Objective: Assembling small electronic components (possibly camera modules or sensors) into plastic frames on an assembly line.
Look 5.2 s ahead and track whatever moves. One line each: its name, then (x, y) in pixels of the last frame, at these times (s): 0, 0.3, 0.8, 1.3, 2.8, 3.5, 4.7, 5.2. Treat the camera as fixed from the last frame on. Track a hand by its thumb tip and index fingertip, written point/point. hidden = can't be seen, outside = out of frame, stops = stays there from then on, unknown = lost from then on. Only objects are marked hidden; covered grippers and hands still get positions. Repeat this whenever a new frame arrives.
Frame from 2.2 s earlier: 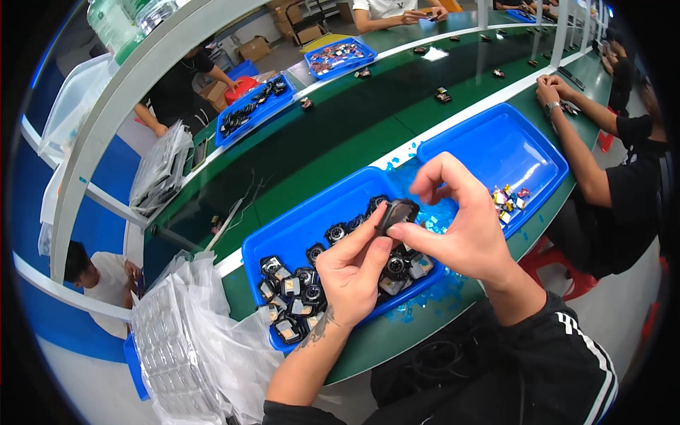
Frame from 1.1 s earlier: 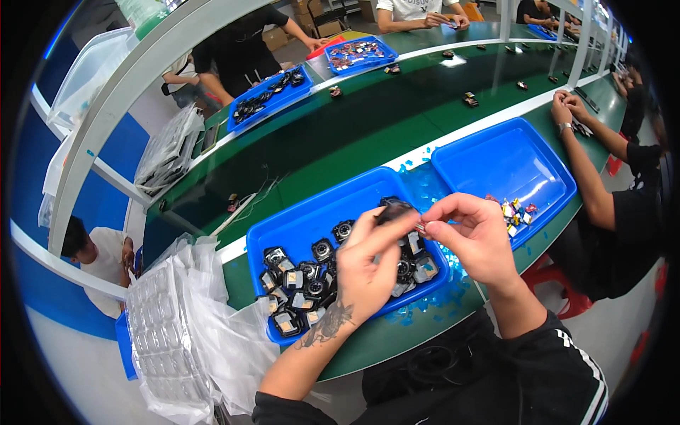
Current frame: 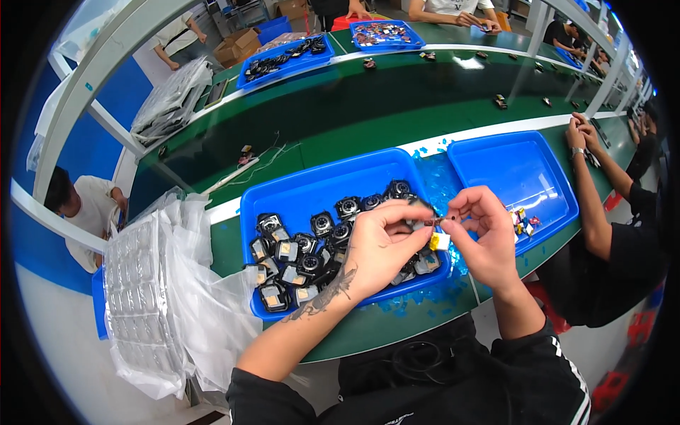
black plastic watch housing: (419, 210) (421, 211) (426, 209) (422, 209) (400, 122) (462, 115) stops
small circuit board with battery: (437, 231) (438, 225) (439, 229) (436, 226) (396, 116) (459, 110) stops
black plastic watch housing: hidden hidden hidden hidden hidden hidden (413, 215) (392, 212)
left hand: (427, 231)/(431, 215) (423, 232)/(430, 195) (425, 230)/(434, 199) (422, 227)/(433, 203) outside (344, 167)/(384, 190) (412, 226)/(406, 198) (391, 204)/(388, 195)
right hand: (444, 225)/(451, 208) (444, 219)/(456, 196) (441, 220)/(456, 203) (435, 220)/(451, 203) (400, 125)/(413, 104) (385, 209)/(386, 194) (504, 223)/(507, 216) (523, 233)/(524, 224)

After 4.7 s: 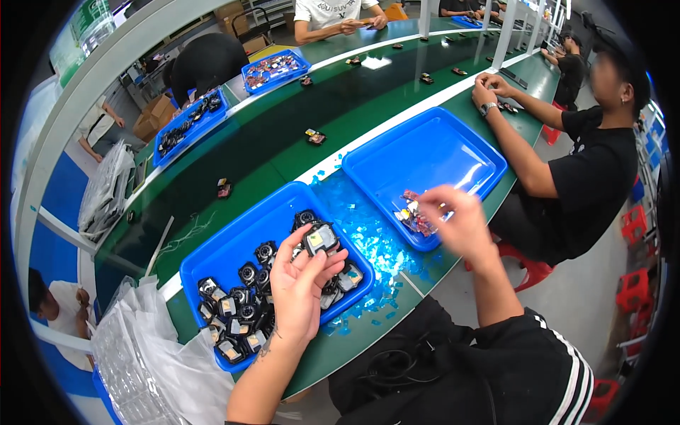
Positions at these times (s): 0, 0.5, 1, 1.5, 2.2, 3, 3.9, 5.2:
black plastic watch housing: (320, 239) (299, 244) (284, 237) (282, 238) (315, 241) (300, 242) (319, 244) (311, 225)
small circuit board with battery: hidden hidden hidden (452, 193) (356, 261) (335, 242) (349, 263) (329, 247)
left hand: (320, 251)/(310, 225) (293, 237)/(292, 229) (290, 233)/(287, 225) (290, 238)/(274, 212) (361, 269)/(348, 241) (331, 254)/(326, 238) (342, 252)/(348, 247) (319, 247)/(305, 209)
right hand: (422, 211)/(424, 203) (455, 210)/(453, 201) (467, 205)/(468, 197) (459, 201)/(459, 191) (356, 255)/(355, 241) (337, 235)/(340, 231) (345, 238)/(333, 227) (326, 234)/(320, 227)

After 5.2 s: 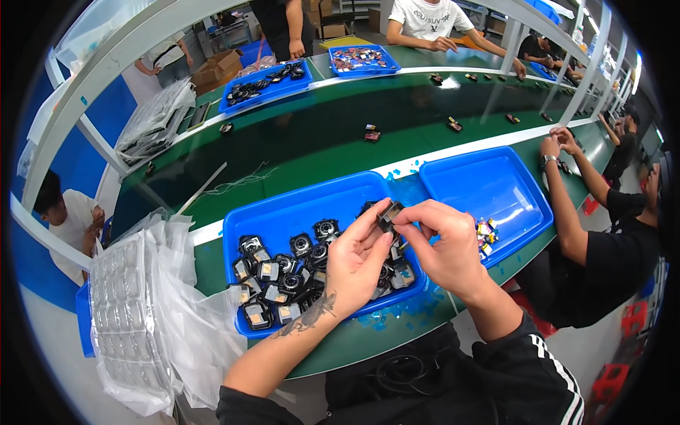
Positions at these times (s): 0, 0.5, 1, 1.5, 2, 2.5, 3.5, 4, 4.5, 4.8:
black plastic watch housing: (390, 216) (391, 222) (385, 216) (383, 216) (393, 223) (413, 247) (409, 234) (393, 193) (396, 149) (396, 149)
small circuit board with battery: (401, 240) (395, 250) (391, 248) (393, 250) (410, 247) (420, 274) (409, 251) (391, 203) (387, 150) (387, 150)
left hand: (390, 238)/(386, 199) (386, 242)/(384, 203) (380, 233)/(371, 196) (383, 237)/(392, 220) (393, 248)/(407, 226) (412, 267)/(420, 253) (403, 256)/(412, 229) (382, 236)/(376, 193) (334, 238)/(327, 224) (324, 231)/(323, 218)
right hand: (404, 228)/(401, 219) (396, 229)/(411, 226) (393, 242)/(415, 230) (388, 273)/(401, 240) (419, 246)/(419, 233) (430, 248)/(433, 250) (414, 252)/(431, 223) (400, 202)/(403, 170) (385, 150)/(391, 139) (360, 199)/(361, 192)

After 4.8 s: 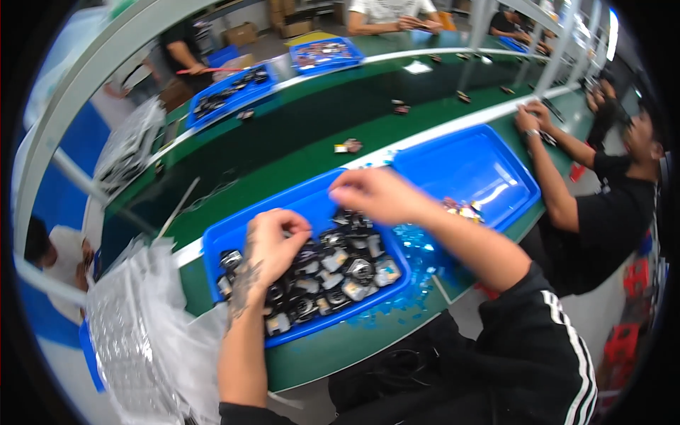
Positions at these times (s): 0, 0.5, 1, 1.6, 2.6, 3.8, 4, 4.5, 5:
black plastic watch housing: hidden (297, 230) (299, 216) (303, 215) (360, 230) (359, 206) (373, 207) (371, 214) (379, 224)
small circuit board with battery: hidden hidden (483, 209) (495, 171) (396, 238) (366, 239) (376, 232) (379, 243) (385, 241)
left hand: (306, 233)/(304, 220) (299, 234)/(297, 225) (306, 213)/(305, 201) (322, 214)/(327, 200) (390, 247)/(389, 242) (361, 225)/(364, 198) (369, 228)/(370, 198) (371, 236)/(373, 204) (366, 239)/(371, 207)
right hand: (338, 197)/(340, 189) (476, 199)/(479, 193) (488, 205)/(492, 202) (500, 173)/(504, 172) (418, 224)/(410, 215) (378, 223)/(376, 212) (383, 221)/(383, 211) (382, 226)/(381, 218) (384, 232)/(403, 226)

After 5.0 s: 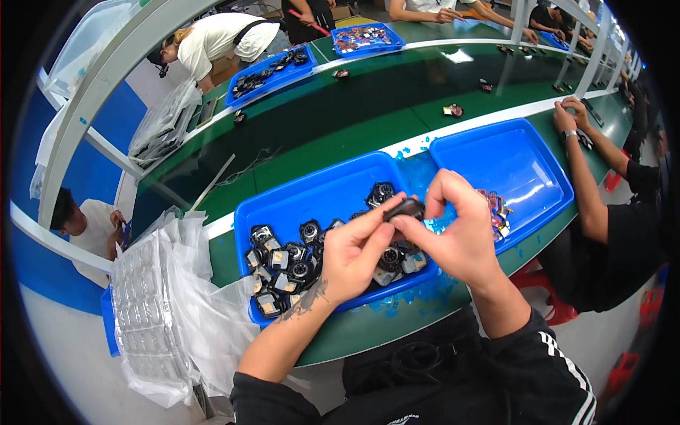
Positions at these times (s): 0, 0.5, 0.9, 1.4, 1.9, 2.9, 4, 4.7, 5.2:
black plastic watch housing: (404, 210) (399, 205) (398, 217) (401, 214) (402, 208) (383, 129) (418, 115) stops
small circuit board with battery: (408, 229) (414, 227) (414, 253) (404, 233) (396, 224) (375, 127) (409, 111) stops
small circuit board with battery: hidden hidden hidden hidden hidden hidden hidden (508, 208) (471, 221)
left hand: (390, 225)/(397, 194) (394, 234)/(415, 216) (396, 240)/(405, 225) (409, 241)/(414, 214) (406, 234)/(404, 200) unknown
right hand: (408, 219)/(427, 214) (422, 223)/(420, 213) (426, 224)/(430, 227) (419, 226)/(425, 209) (415, 221)/(427, 209) (380, 135)/(391, 122) (396, 230)/(402, 210) (509, 213)/(514, 203) (494, 221)/(487, 205)

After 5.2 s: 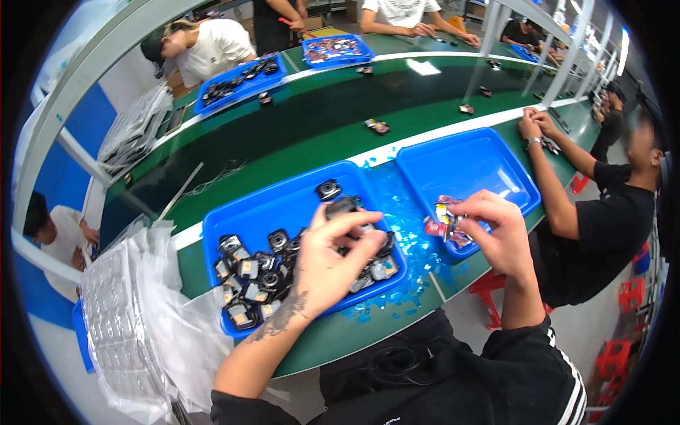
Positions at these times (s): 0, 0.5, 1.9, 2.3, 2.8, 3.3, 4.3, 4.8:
black plastic watch housing: (342, 209) (368, 233) (357, 216) (362, 235) (387, 221) (372, 213) stops
small circuit board with battery: (439, 225) (395, 243) (408, 245) (382, 254) (393, 251) (384, 248) (375, 245) (380, 257)
left hand: (378, 239)/(377, 215) (388, 257)/(392, 241) (349, 221)/(353, 198) (355, 237)/(349, 220) (382, 238)/(381, 201) (363, 221)/(372, 199) (367, 238)/(367, 202) (360, 238)/(364, 203)
right hand: (462, 224)/(454, 208) (397, 240)/(406, 231) (408, 231)/(406, 226) (386, 258)/(383, 249) (388, 235)/(386, 229) (384, 226)/(379, 212) (378, 226)/(377, 219) (366, 229)/(387, 203)

